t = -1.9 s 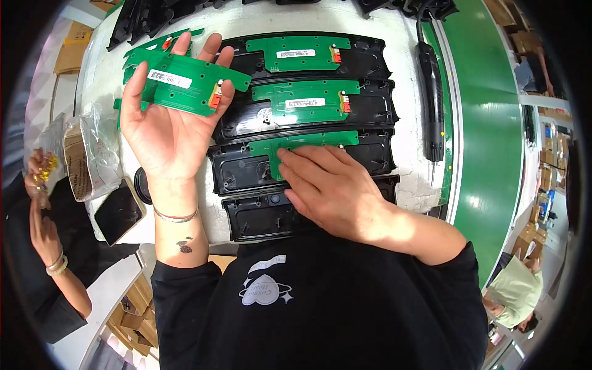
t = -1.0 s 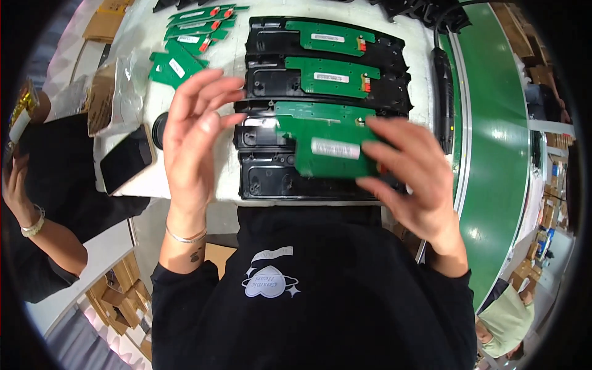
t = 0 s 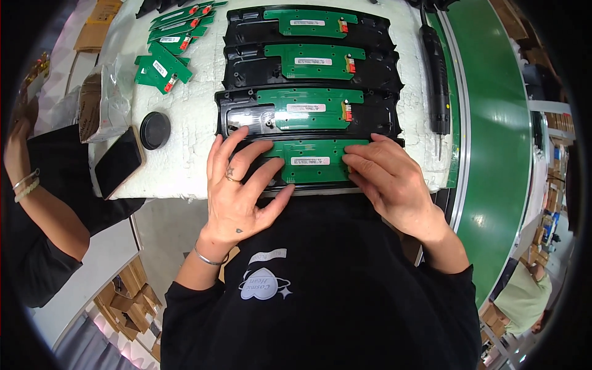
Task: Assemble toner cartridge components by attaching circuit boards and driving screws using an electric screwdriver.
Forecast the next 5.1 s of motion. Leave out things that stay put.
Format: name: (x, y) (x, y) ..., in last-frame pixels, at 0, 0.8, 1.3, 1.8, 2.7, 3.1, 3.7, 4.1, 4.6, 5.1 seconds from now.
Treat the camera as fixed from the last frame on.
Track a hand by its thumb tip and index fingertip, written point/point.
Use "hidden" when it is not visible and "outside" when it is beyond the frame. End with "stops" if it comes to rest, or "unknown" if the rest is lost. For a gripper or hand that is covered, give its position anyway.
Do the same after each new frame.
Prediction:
black electric screwdriver: (437, 79) (437, 79) (437, 79) (438, 70) (460, 40) (475, 56) (489, 45) hidden hidden hidden
handful of small black screws: hidden hidden hidden hidden (103, 94) (243, 33) (292, 50) (310, 44) (332, 65) (356, 90)
left hand: (284, 187)/(280, 167) (166, 121)/(155, 107) (133, 102)/(135, 85) (120, 86)/(121, 83) (100, 82)/(102, 77) (235, 11)/(260, 2) (302, 24)/(314, 28) (319, 18)/(330, 23) (326, 11)/(338, 23) (351, 51)/(379, 62)
right hand: (360, 175)/(353, 158) (424, 111)/(426, 85) (440, 78)/(453, 55) (435, 81)/(444, 61) (450, 27)/(456, 12) (454, 46)/(463, 29) (453, 25)/(463, 16) unknown

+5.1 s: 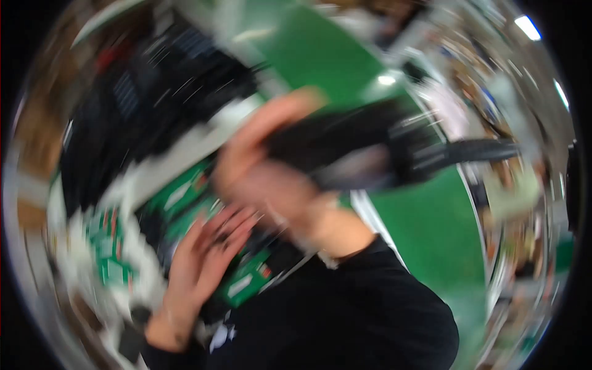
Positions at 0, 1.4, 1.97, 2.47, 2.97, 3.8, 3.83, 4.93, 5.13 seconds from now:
black electric screwdriver: (333, 153) (133, 139) (107, 223) (129, 149) (117, 156) (96, 222) (95, 217) (113, 145) (90, 181)
handful of small black screws: (220, 240) (170, 242) (166, 242) (186, 240) (170, 237) (160, 242) stops
left hand: (200, 221)/(221, 206) (158, 223)/(166, 217) (146, 224)/(165, 216) (174, 221)/(188, 215) (170, 221)/(177, 211) (140, 223)/(157, 212) (140, 220)/(161, 207) (161, 221)/(167, 211) (153, 221)/(159, 213)
right hand: (240, 165)/(230, 137) (133, 153)/(127, 133) (118, 237)/(106, 187) (127, 153)/(119, 140) (117, 168)/(112, 158) (112, 218)/(86, 183) (113, 211)/(87, 180) (111, 159)/(107, 150) (104, 164)/(87, 147)

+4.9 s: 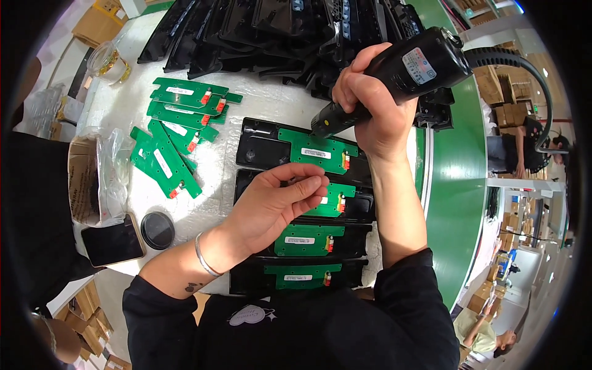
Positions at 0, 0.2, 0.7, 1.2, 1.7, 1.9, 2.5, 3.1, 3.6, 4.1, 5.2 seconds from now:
black electric screwdriver: (390, 81) (434, 133) (442, 200) (375, 86) (349, 66) (358, 72) (438, 198) (427, 168) (399, 140) (399, 147) (464, 269)
handful of small black screws: (289, 187) (290, 191) (286, 185) (308, 204) (292, 187) (290, 191) (287, 188) (304, 197) (316, 223) hidden hidden
left hand: (311, 176)/(322, 171) (299, 165)/(311, 163) (285, 152)/(300, 160) (313, 176)/(337, 183) (316, 178)/(327, 176) (303, 166)/(314, 164) (288, 152)/(297, 161) (303, 157)/(329, 172) (336, 212)/(349, 214) (321, 182)/(331, 183) (315, 186)/(326, 185)
right hand: (356, 78)/(357, 63) (441, 132)/(443, 84) (469, 234)/(497, 179) (338, 83)/(342, 53) (296, 79)/(301, 62) (317, 76)/(319, 52) (475, 245)/(508, 188) (439, 167)/(448, 113) (365, 134)/(374, 106) (382, 141)/(379, 139) (481, 281)/(504, 245)

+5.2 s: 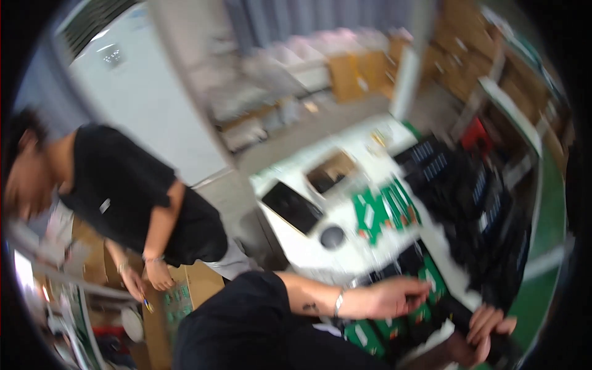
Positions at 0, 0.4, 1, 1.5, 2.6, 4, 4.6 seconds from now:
black electric screwdriver: (476, 328) (484, 320) (483, 281) (477, 271) (485, 303) (488, 316) (494, 289)
handful of small black screws: hidden (415, 294) (403, 304) (401, 289) (409, 311) (410, 309) (405, 305)
left hand: (423, 280)/(427, 284) (428, 279)/(428, 287) (414, 294)/(415, 305) (412, 292)/(416, 296) (424, 297)/(428, 309) (424, 297)/(426, 303) (418, 295)/(420, 300)
right hand: (483, 338)/(501, 323) (485, 332)/(503, 314) (476, 271)/(482, 259) (461, 263)/(467, 255) (484, 296)/(496, 286) (485, 329)/(504, 307) (481, 274)/(492, 266)

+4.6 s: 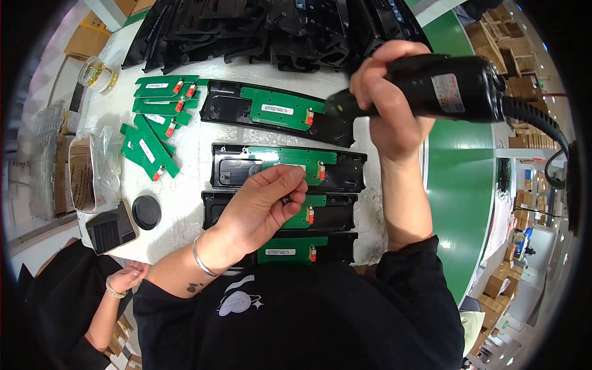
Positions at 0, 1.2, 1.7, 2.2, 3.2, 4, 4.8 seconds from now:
black electric screwdriver: (414, 91) (392, 106) (374, 86) (373, 88) (426, 193) (396, 67) (362, 44)
handful of small black screws: (286, 198) hidden (257, 176) (259, 177) (273, 182) (293, 183) (279, 185)
black plastic housing with circuit board: (277, 109) (277, 109) (272, 126) (271, 125) (282, 117) stops
right hand: (363, 78)/(375, 54) (373, 99)/(370, 69) (346, 108)/(338, 82) (332, 100)/(335, 81) (460, 231)/(496, 170) (372, 53)/(376, 31) (333, 40)/(333, 34)

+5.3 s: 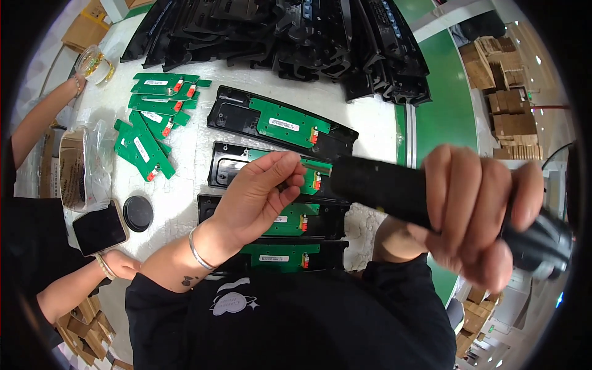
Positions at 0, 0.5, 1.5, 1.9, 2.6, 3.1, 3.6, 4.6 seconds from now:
black electric screwdriver: (449, 202) (432, 144) (405, 86) (425, 102) (416, 213) (396, 157) (394, 157) (387, 200)
handful of small black screws: (282, 186) (306, 202) (280, 193) (279, 200) (297, 234) (277, 228) (273, 224) (285, 247)
left hand: (284, 157)/(295, 161) (311, 170)/(333, 177) (294, 189)/(304, 186) (290, 179)/(300, 176) (298, 201)/(323, 207) (298, 223)/(309, 221) (284, 208)/(296, 201) (291, 224)/(312, 229)
right hand: (474, 251)/(516, 206) (431, 136)/(441, 103) (381, 78)/(382, 68) (418, 96)/(422, 72) (423, 221)/(443, 182) (369, 151)/(382, 124) (363, 154)/(373, 130) (371, 194)/(378, 157)

